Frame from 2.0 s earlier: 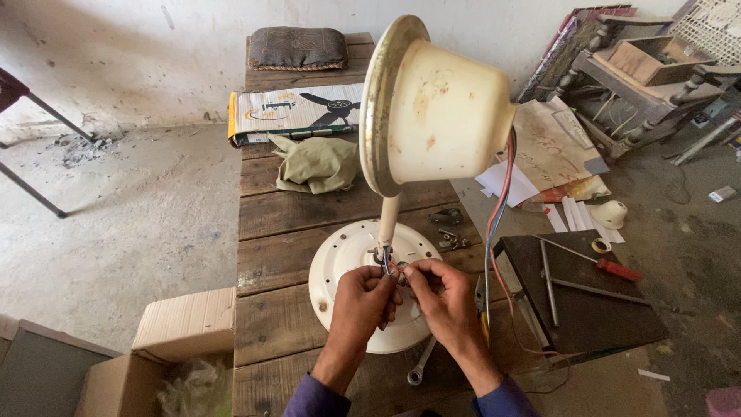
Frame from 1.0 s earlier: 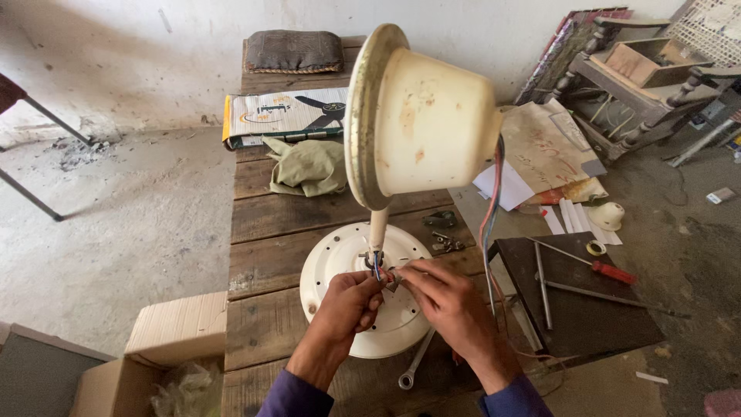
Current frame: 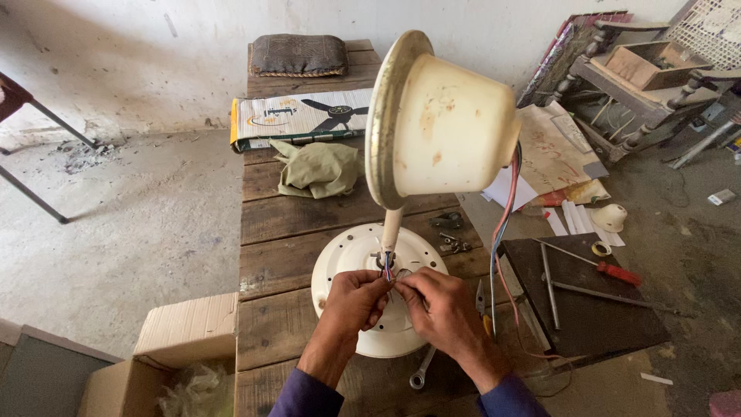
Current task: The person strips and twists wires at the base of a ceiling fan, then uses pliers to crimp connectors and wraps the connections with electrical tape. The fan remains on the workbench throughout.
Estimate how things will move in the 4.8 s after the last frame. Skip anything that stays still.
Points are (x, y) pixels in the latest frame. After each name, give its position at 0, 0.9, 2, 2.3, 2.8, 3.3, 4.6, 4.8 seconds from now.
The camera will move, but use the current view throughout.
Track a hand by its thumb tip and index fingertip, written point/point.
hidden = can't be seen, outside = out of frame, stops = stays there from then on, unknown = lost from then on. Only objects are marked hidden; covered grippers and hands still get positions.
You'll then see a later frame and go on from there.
right hand: (401, 291)/(403, 286) (410, 295)/(406, 276) (408, 286)/(405, 291) (421, 285)/(413, 283) (420, 293)/(403, 271) (406, 281)/(406, 290) (410, 293)/(403, 275) (402, 286)/(401, 283)

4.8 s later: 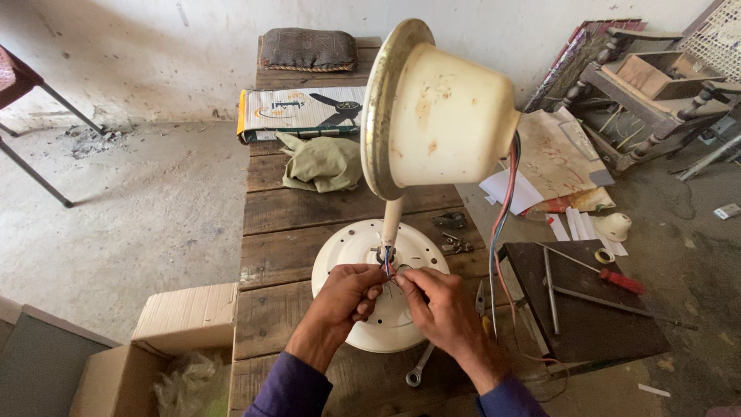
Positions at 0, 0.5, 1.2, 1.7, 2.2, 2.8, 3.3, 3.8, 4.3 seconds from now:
long-nose pliers with red and yellow handles: (482, 314) (482, 314) (482, 314) (482, 314) (476, 317) (471, 319) (432, 309) (444, 308) (442, 308)
left hand: (383, 270)/(389, 280) (387, 270)/(388, 285) (386, 268)/(387, 282) (383, 269)/(383, 282) (387, 270)/(392, 279) (388, 271)/(398, 277) (388, 269)/(399, 273) (397, 268)/(404, 277) (395, 274)/(402, 279)
right hand: (400, 282)/(399, 279) (410, 276)/(409, 290) (407, 288)/(402, 271) (403, 272)/(399, 295) (444, 277)/(444, 288) (460, 316)/(476, 329) (432, 324)/(430, 321) (448, 325)/(447, 289) (440, 320)/(448, 319)

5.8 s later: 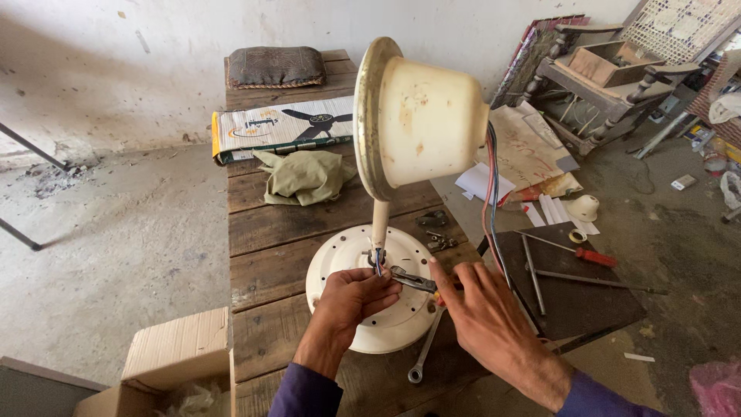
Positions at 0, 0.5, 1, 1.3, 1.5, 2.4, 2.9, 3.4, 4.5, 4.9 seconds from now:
long-nose pliers with red and yellow handles: (434, 288) (434, 291) (437, 299) (440, 304) (446, 296) (437, 294) (439, 297) (438, 289) (439, 304) (439, 288)
right hand: (457, 303)/(435, 261) (456, 308)/(438, 270) (440, 313)/(440, 310) (444, 315)/(435, 320) (444, 313)/(440, 284) (443, 313)/(439, 283) (441, 295)/(428, 320) (453, 310)/(441, 267) (440, 309)/(432, 323) (444, 310)/(440, 264)

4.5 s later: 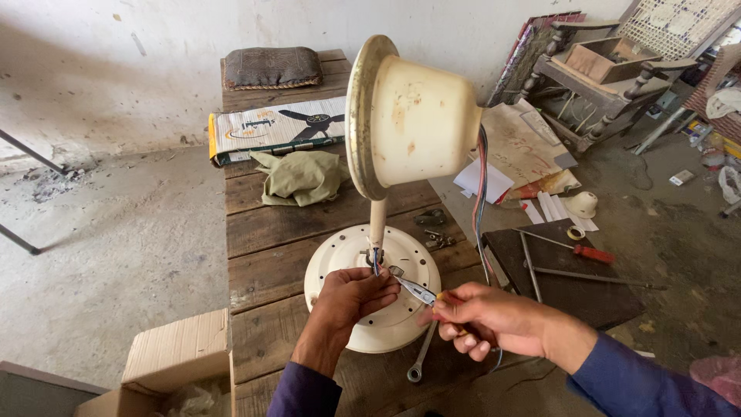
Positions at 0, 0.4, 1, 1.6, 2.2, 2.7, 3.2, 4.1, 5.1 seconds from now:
long-nose pliers with red and yellow handles: (437, 302) (437, 286) (436, 290) (433, 296) (438, 290) (433, 292) (432, 297) (436, 297) (428, 297)
right hand: (438, 308)/(430, 322) (442, 308)/(438, 263) (449, 308)/(437, 265) (431, 312)/(433, 294) (430, 300)/(430, 309) (451, 310)/(437, 264) (444, 314)/(439, 277) (436, 306)/(430, 314) (431, 318)/(429, 277)

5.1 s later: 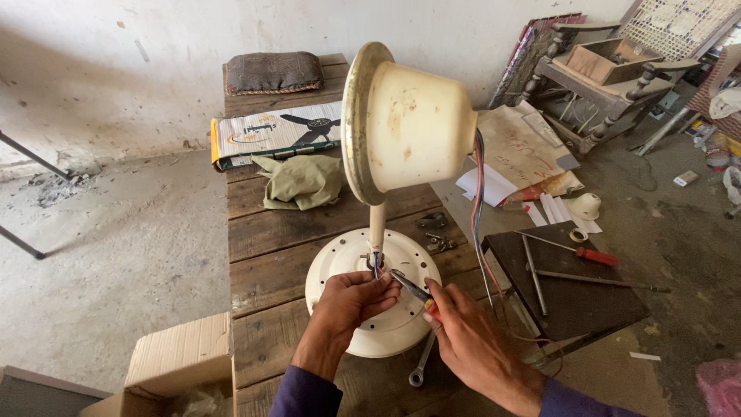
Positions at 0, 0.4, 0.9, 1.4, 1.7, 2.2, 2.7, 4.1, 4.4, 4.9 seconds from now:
long-nose pliers with red and yellow handles: (427, 301) (431, 302) (435, 297) (431, 296) (430, 298) (430, 303) (435, 297) (442, 296) (469, 297) (462, 310)
left hand: (384, 275)/(391, 280) (385, 279)/(390, 281) (385, 277)/(391, 280) (383, 276)/(390, 279) (383, 275)/(389, 278) (385, 279)/(390, 282) (383, 276)/(389, 280) (382, 275)/(387, 281) (378, 274)/(387, 279) (358, 285)/(363, 287)
right hand: (431, 323)/(429, 281) (426, 314)/(435, 321) (431, 300)/(429, 314) (437, 320)/(432, 270) (436, 320)/(434, 280) (431, 309)/(430, 324) (430, 312)/(430, 293) (440, 298)/(434, 309) (460, 323)/(470, 310) (450, 335)/(478, 302)

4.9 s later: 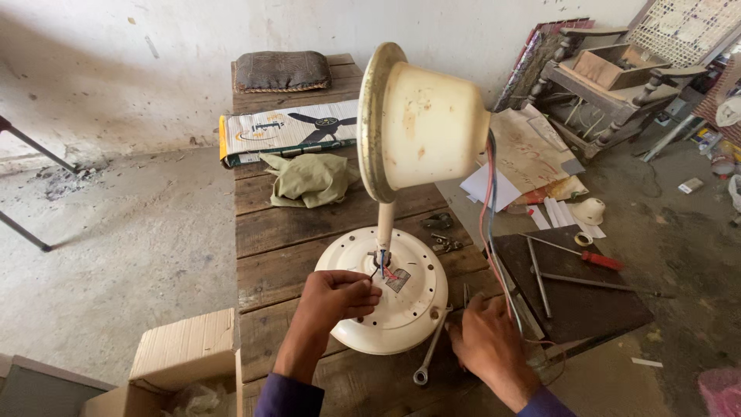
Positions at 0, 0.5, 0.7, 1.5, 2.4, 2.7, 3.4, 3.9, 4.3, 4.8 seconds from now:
left hand: (364, 280)/(369, 282) (343, 269)/(350, 280) (342, 276)/(346, 281) (372, 284)/(373, 276) (379, 286)/(363, 280) (360, 277)/(359, 276) (357, 279)/(364, 273) (356, 278)/(359, 284) (359, 280)/(358, 283) (363, 283)/(358, 284)
right hand: (454, 332)/(483, 301) (377, 283)/(378, 268) (378, 287)/(378, 271) (377, 284)/(371, 269) (378, 284)/(373, 269) (377, 285)/(374, 271) (380, 282)/(371, 267) (370, 288)/(385, 271) stops

